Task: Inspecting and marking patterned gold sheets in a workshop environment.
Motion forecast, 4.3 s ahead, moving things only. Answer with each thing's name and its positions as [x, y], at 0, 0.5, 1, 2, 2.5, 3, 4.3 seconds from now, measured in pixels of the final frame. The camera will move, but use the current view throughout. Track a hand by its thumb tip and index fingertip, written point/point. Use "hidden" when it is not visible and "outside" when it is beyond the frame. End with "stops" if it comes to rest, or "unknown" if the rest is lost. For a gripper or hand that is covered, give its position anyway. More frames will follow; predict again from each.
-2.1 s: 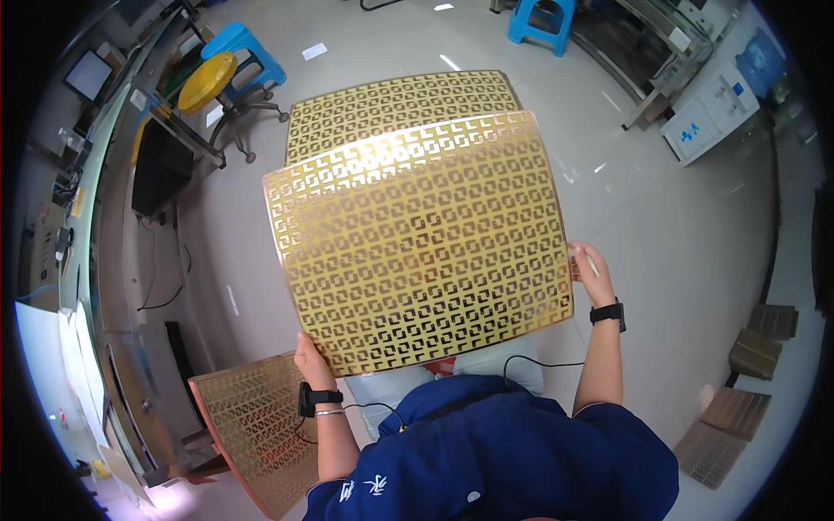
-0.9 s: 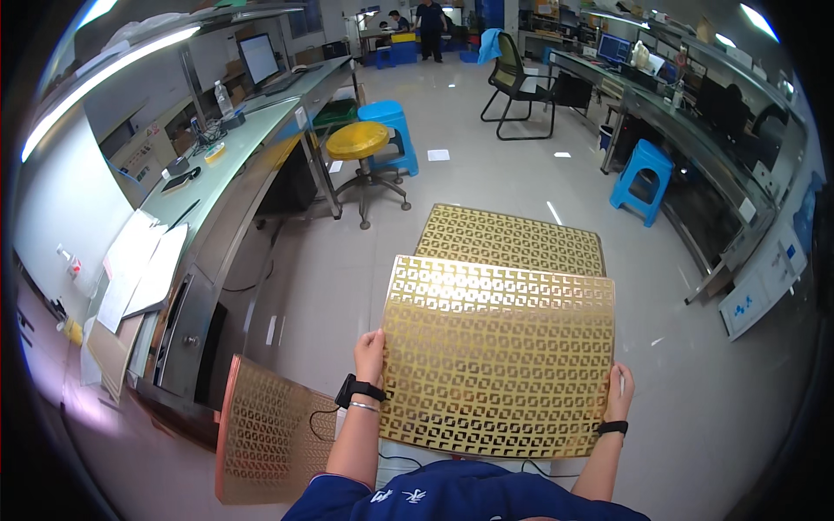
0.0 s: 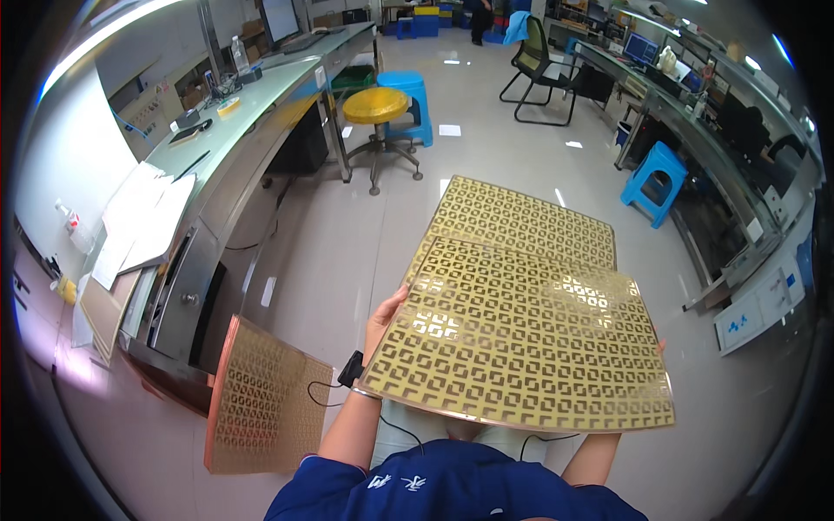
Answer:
patterned gold sheet: [521, 333] [500, 320] [506, 327] [573, 323] [585, 305] [510, 292] [344, 420]
white pen-like tool: hidden hidden hidden hidden [667, 375] [649, 345] [390, 374]
left hand: [407, 311]/[408, 293] [391, 338]/[405, 341] [393, 354]/[406, 358] [384, 353]/[393, 362] [380, 342]/[395, 347] [335, 352]/[351, 352] [338, 460]/[348, 451]
right hand: [662, 346]/[646, 317] [650, 344]/[632, 321] [647, 350]/[630, 329] [651, 350]/[629, 332] [668, 352]/[663, 331] [641, 340]/[639, 317] [369, 384]/[362, 383]

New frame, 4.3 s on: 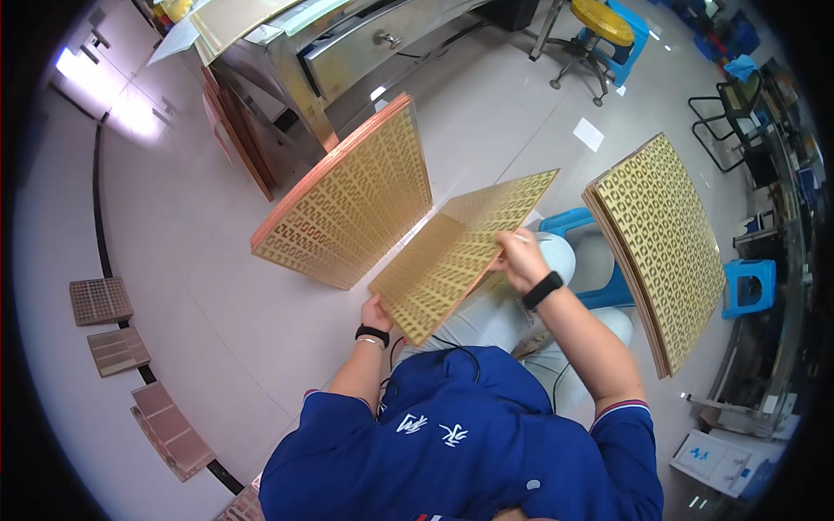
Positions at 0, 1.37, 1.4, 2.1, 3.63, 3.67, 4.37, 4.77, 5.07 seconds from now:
patterned gold sheet: [456, 254] [423, 208] stops
patterned gold sheet: [665, 247] [665, 247] [665, 247] [665, 247] [665, 247] [665, 247] [665, 247] [619, 279] [618, 282]
white pen-like tool: [521, 238] [662, 386] [661, 384] [657, 376] [648, 408] [650, 407] [647, 393] [649, 400] [648, 404]
stack of patterned gold sheets: [654, 254] [654, 254] [654, 254] [653, 254] [635, 293] [634, 293] [615, 285] stops
blue plastic stool: [589, 260] [589, 260] [589, 260] [582, 307] hidden hidden hidden hidden hidden
left hand: [374, 290]/[388, 286] [581, 267]/[585, 271] [581, 268]/[584, 271] [590, 253]/[593, 257] [588, 327]/[586, 325] [588, 314]/[586, 313] [534, 217]/[532, 209] [552, 225]/[546, 230] [554, 225]/[546, 232]
right hand: [495, 235]/[487, 230] [671, 375]/[674, 373] [670, 372]/[670, 370] [669, 360]/[663, 356] [659, 397]/[666, 396] [659, 395]/[667, 394] [654, 385]/[666, 378] [659, 388]/[667, 382] [658, 391]/[666, 385]

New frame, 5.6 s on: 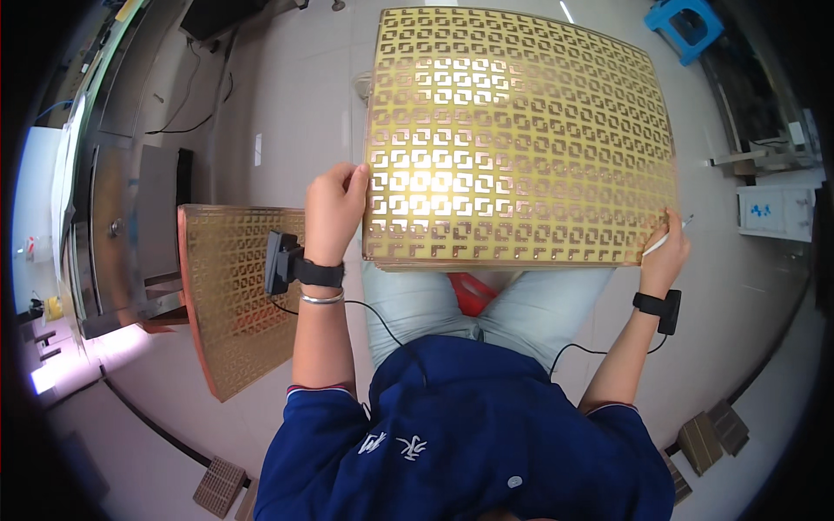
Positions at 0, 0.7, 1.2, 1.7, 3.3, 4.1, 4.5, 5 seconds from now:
patterned gold sheet: [521, 141] [519, 146] [480, 181] [483, 169] [489, 181] [506, 174] [512, 186] [519, 190]
white pen-like tool: [658, 242] [661, 242] [675, 260] [678, 251] hidden hidden hidden hidden
left hand: [365, 166]/[361, 188] [372, 180]/[359, 190] [298, 228]/[305, 235] [291, 228]/[312, 235] [281, 192]/[260, 166] [327, 203]/[339, 193] [331, 265]/[341, 256] [322, 258]/[336, 258]
right hand: [664, 228]/[669, 210] [666, 226]/[669, 209] [674, 229]/[677, 213] [676, 219]/[677, 201] [750, 210]/[736, 155] [697, 201]/[669, 165] [696, 208]/[667, 173] [701, 200]/[668, 177]

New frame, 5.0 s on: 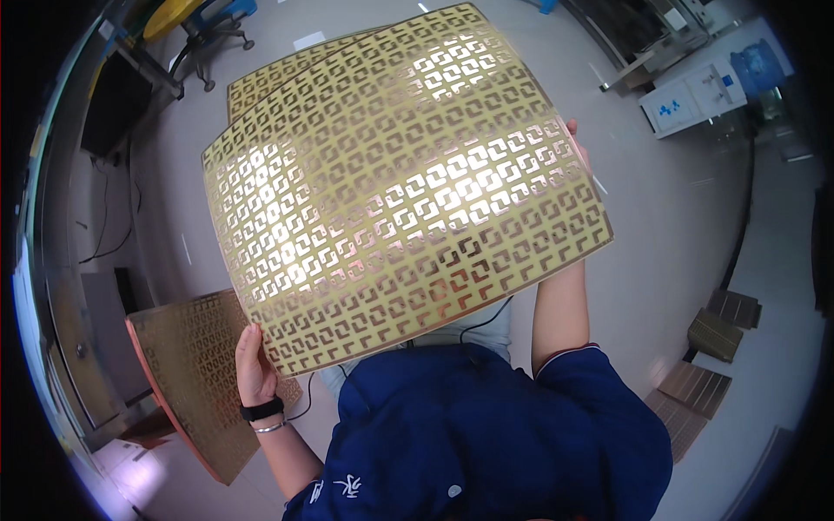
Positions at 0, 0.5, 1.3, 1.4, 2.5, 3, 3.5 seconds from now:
patterned gold sheet: [404, 195] [410, 177] [375, 168] [374, 181] [408, 175] stops
white pen-like tool: hidden [616, 172] [619, 161] [613, 176] [545, 162] stops
left hand: [253, 326]/[265, 321] [248, 322]/[260, 317] [230, 330]/[247, 322] [219, 326]/[237, 320] [452, 242]/[454, 202] unknown
right hand: [574, 122]/[531, 117] [593, 137]/[577, 119] [600, 141]/[583, 123] [590, 156]/[573, 138] [530, 157]/[527, 139] [528, 156]/[524, 136] [529, 151]/[523, 133]

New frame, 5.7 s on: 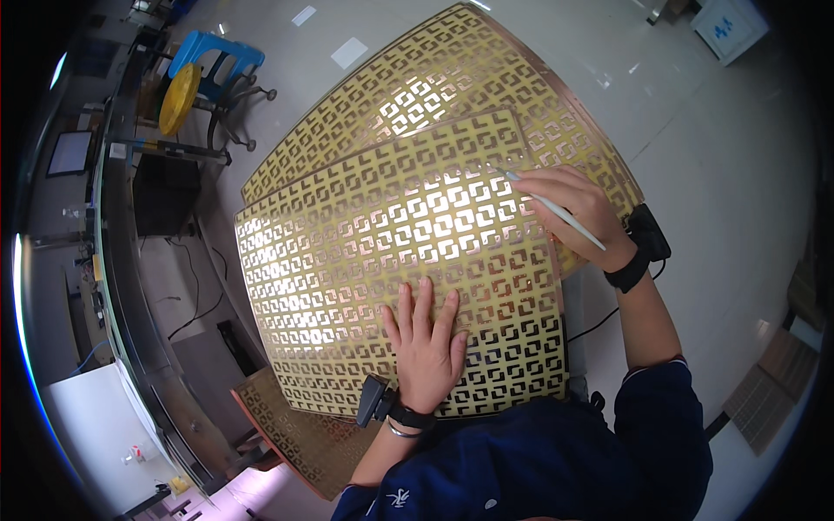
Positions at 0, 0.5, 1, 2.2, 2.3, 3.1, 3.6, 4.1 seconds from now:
patterned gold sheet: hidden [401, 271] [388, 282] [351, 357] [352, 367] [362, 394] [304, 423] [304, 423]
white pen-like tool: [558, 212] [557, 212] [557, 206] [603, 252] [587, 264] [346, 414] [374, 424] [601, 245]
right hand: [539, 204]/[525, 185] [538, 203]/[522, 184] [536, 197]/[524, 177] [578, 256]/[568, 263] [544, 272]/[535, 260] [348, 425]/[361, 421] [345, 403]/[350, 407] [575, 217]/[569, 185]

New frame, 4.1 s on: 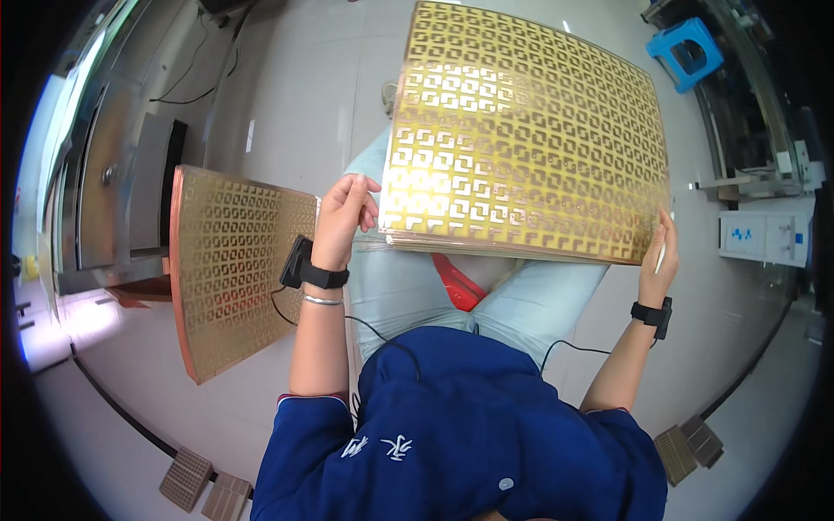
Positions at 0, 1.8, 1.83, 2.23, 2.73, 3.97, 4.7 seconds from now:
patterned gold sheet: [528, 133] [510, 166] [511, 165] [520, 159] [541, 160] [527, 163] [526, 161]
white pen-like tool: [661, 254] [674, 255] [676, 254] [687, 243] [695, 250] hidden hidden
left hand: [362, 178]/[373, 192] [314, 202]/[324, 195] [316, 202]/[325, 194] [319, 201]/[327, 193] [313, 177]/[328, 177] [331, 135]/[335, 126] [341, 188]/[361, 182]
right hand: [662, 226]/[661, 210] [670, 234]/[672, 217] [671, 233]/[674, 216] [685, 224]/[682, 207] [695, 223]/[690, 212] [722, 215]/[717, 184] [699, 224]/[678, 202]

